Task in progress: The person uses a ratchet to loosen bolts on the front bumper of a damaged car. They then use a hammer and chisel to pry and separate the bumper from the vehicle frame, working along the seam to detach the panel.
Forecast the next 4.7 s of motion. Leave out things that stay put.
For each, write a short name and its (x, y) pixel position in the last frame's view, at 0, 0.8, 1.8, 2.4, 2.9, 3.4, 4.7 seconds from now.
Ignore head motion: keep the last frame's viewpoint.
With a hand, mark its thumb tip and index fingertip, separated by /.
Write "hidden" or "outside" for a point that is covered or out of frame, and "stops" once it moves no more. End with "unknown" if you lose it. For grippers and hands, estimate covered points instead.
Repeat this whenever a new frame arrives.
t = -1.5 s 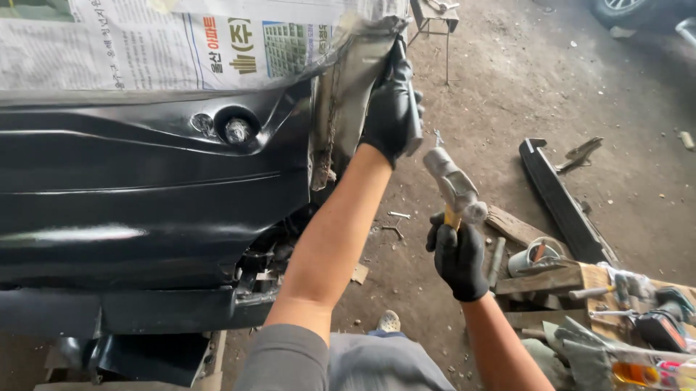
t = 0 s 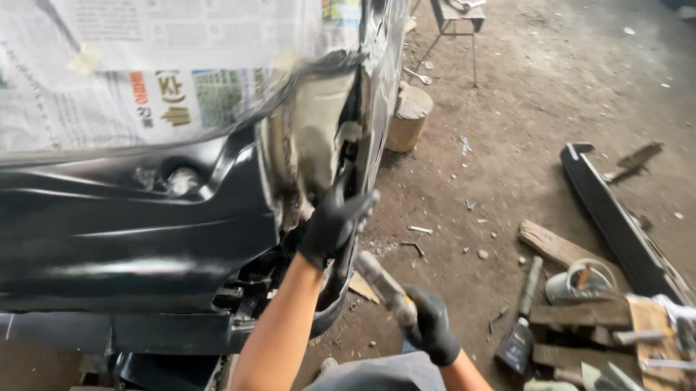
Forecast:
ball-peen hammer with yellow handle: (396, 298) (452, 200) (435, 190) (429, 206) (431, 197) (439, 200) (587, 276)
flat steel bar: (357, 211) (346, 146) (338, 146) (335, 142) (339, 143) (348, 128) (562, 254)
left hand: (376, 191)/(371, 175) (370, 146)/(338, 147) (360, 144)/(324, 150) (358, 144)/(325, 146) (363, 141)/(328, 146) (371, 130)/(338, 129) (570, 274)/(562, 261)
right hand: (400, 304)/(398, 293) (464, 205)/(449, 208) (453, 199)/(437, 208) (444, 219)/(437, 227) (446, 212)/(437, 219) (450, 214)/(446, 219) (577, 300)/(582, 294)

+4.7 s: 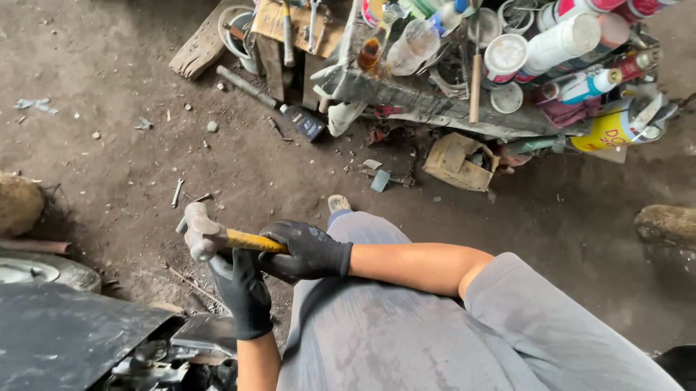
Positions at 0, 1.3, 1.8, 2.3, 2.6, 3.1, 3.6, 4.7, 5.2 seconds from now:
ball-peen hammer with yellow handle: (234, 238) (270, 235) (253, 274) (250, 277) (264, 240) (248, 258) (332, 250) (606, 267) (664, 237)
flat steel bar: (207, 248) (228, 223) (226, 257) (228, 257) (252, 212) (240, 234) (346, 241) (617, 275) (631, 242)
left hand: (234, 248)/(219, 233) (291, 237)/(278, 226) (260, 275)/(250, 266) (255, 273)/(255, 263) (274, 240)/(267, 233) (261, 250)/(263, 245) (348, 256)/(352, 256) (612, 281)/(609, 275) outside/(691, 227)
right hand: (263, 263)/(258, 242) (311, 274)/(305, 264) (293, 282)/(291, 272) (282, 299)/(283, 286) (288, 277)/(289, 262) (288, 293)/(285, 265) (362, 274)/(392, 239) (603, 285)/(629, 266) (613, 238)/(625, 228)

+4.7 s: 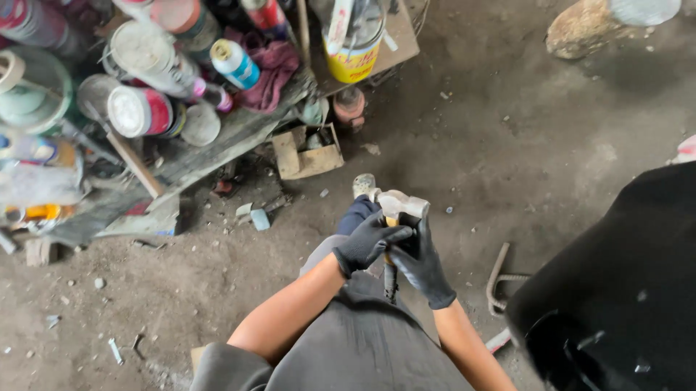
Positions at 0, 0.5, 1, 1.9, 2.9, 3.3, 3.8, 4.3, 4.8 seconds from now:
ball-peen hammer with yellow handle: (393, 223) (450, 141) (390, 99) (372, 45) (370, 58) (371, 49) (351, 45) (355, 29) (354, 21)
flat steel bar: (407, 223) (426, 168) (378, 101) (364, 53) (364, 62) (361, 51) (340, 47) (344, 30) (343, 22)
blue-handled screwdriver used as a chisel: hidden (313, 40) (313, 40) (313, 40) (313, 40) (316, 42) (320, 44) (323, 46) outside
left hand: (407, 231)/(410, 223) (454, 140)/(446, 124) (370, 114)/(361, 95) (378, 74)/(362, 64) (346, 90)/(326, 79) (320, 105)/(315, 99) (320, 104)/(311, 96) (328, 98)/(315, 93) (334, 28)/(316, 27)
right hand: (394, 245)/(410, 207) (426, 168)/(438, 146) (371, 116)/(370, 100) (357, 69)/(352, 55) (359, 75)/(360, 68) (358, 66)/(358, 63) (343, 61)/(339, 55) (347, 45)/(343, 40) (347, 42)/(342, 31)

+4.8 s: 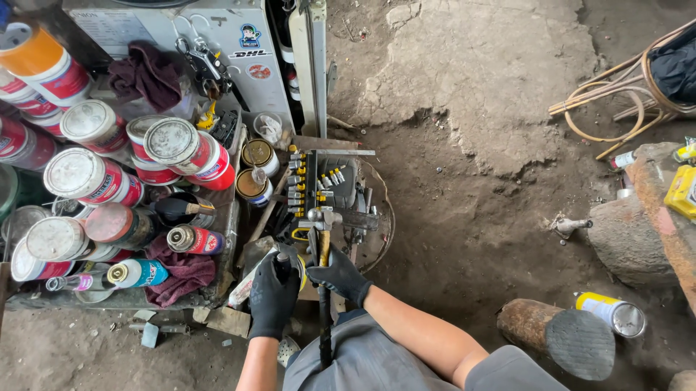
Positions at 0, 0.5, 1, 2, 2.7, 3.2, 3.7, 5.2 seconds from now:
ball-peen hammer with yellow handle: (324, 248) (321, 253) (307, 262) (267, 301) (235, 375) outside outside outside
flat steel bar: (313, 245) (309, 253) (295, 264) (258, 314) outside outside outside outside
blue-handled screwdriver used as a chisel: (283, 262) (288, 274) (286, 286) outside outside outside outside hidden
left hand: (294, 267)/(279, 257) (298, 275)/(283, 256) (294, 285)/(279, 268) (233, 356)/(207, 349) outside outside outside unknown
right hand: (309, 271)/(311, 251) (306, 283)/(303, 255) (299, 300)/(293, 273) (268, 346)/(249, 306) outside outside outside outside

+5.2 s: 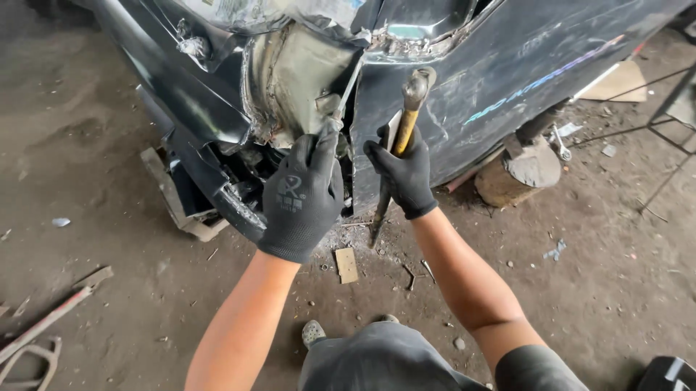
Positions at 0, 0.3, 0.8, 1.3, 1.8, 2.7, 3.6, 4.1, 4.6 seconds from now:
ball-peen hammer with yellow handle: (405, 128) (392, 117) (397, 118) (445, 137) (478, 181) (431, 167) (383, 144) (375, 137) (378, 134)
flat steel bar: (389, 141) (378, 125) (385, 129) (435, 174) (471, 208) hidden (383, 161) (372, 151) (375, 150)
blue-handled screwdriver used as a chisel: (336, 117) (355, 98) (355, 93) (383, 83) (398, 117) (358, 83) (257, 56) (257, 51) (257, 49)
left hand: (332, 161)/(327, 117) (351, 147)/(350, 95) (363, 137)/(348, 90) (398, 109)/(406, 77) (421, 87)/(413, 77) (377, 62)/(351, 48) (188, 22)/(171, 24) (183, 14)/(169, 13) (183, 12)/outside
right hand: (368, 145)/(383, 132) (359, 132)/(371, 119) (367, 139)/(375, 121) (422, 164)/(417, 116) (473, 215)/(457, 183) (424, 204)/(415, 171) (381, 174)/(364, 145) (371, 161)/(358, 133) (374, 161)/(359, 132)

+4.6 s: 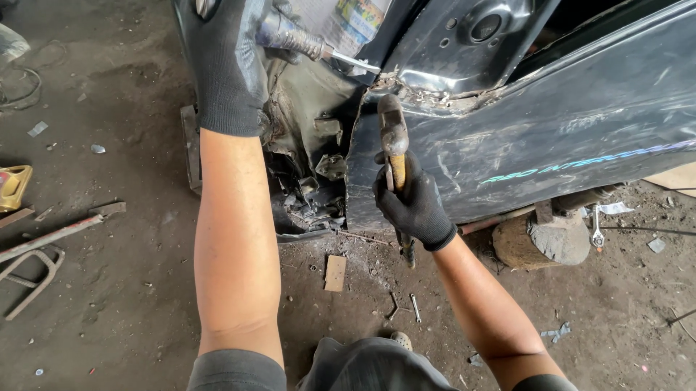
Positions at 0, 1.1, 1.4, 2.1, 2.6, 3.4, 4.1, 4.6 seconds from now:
ball-peen hammer with yellow handle: (397, 165) (410, 153) (410, 148) (412, 146) (411, 145) (411, 182) (425, 204) (420, 216)
flat steel bar: (388, 179) (401, 209) (406, 229) (406, 228) (406, 227) (402, 244) (411, 253) (412, 233)
blue-handled screwdriver used as a chisel: (304, 43) (363, 134) (374, 143) (387, 142) (386, 143) (382, 138) (381, 123) (341, 128)
left hand: outside (398, 120)/(372, 103) (407, 177)/(382, 151) (425, 181)/(401, 154) (419, 182)/(397, 153) (407, 180)/(388, 147) (415, 168)/(408, 137) (355, 143)/(342, 110)
right hand: (383, 190)/(379, 156) (390, 178)/(390, 148) (390, 176)/(391, 142) (390, 179)/(391, 143) (387, 176)/(392, 139) (391, 207)/(390, 180) (406, 224)/(401, 202) (403, 235)/(397, 210)

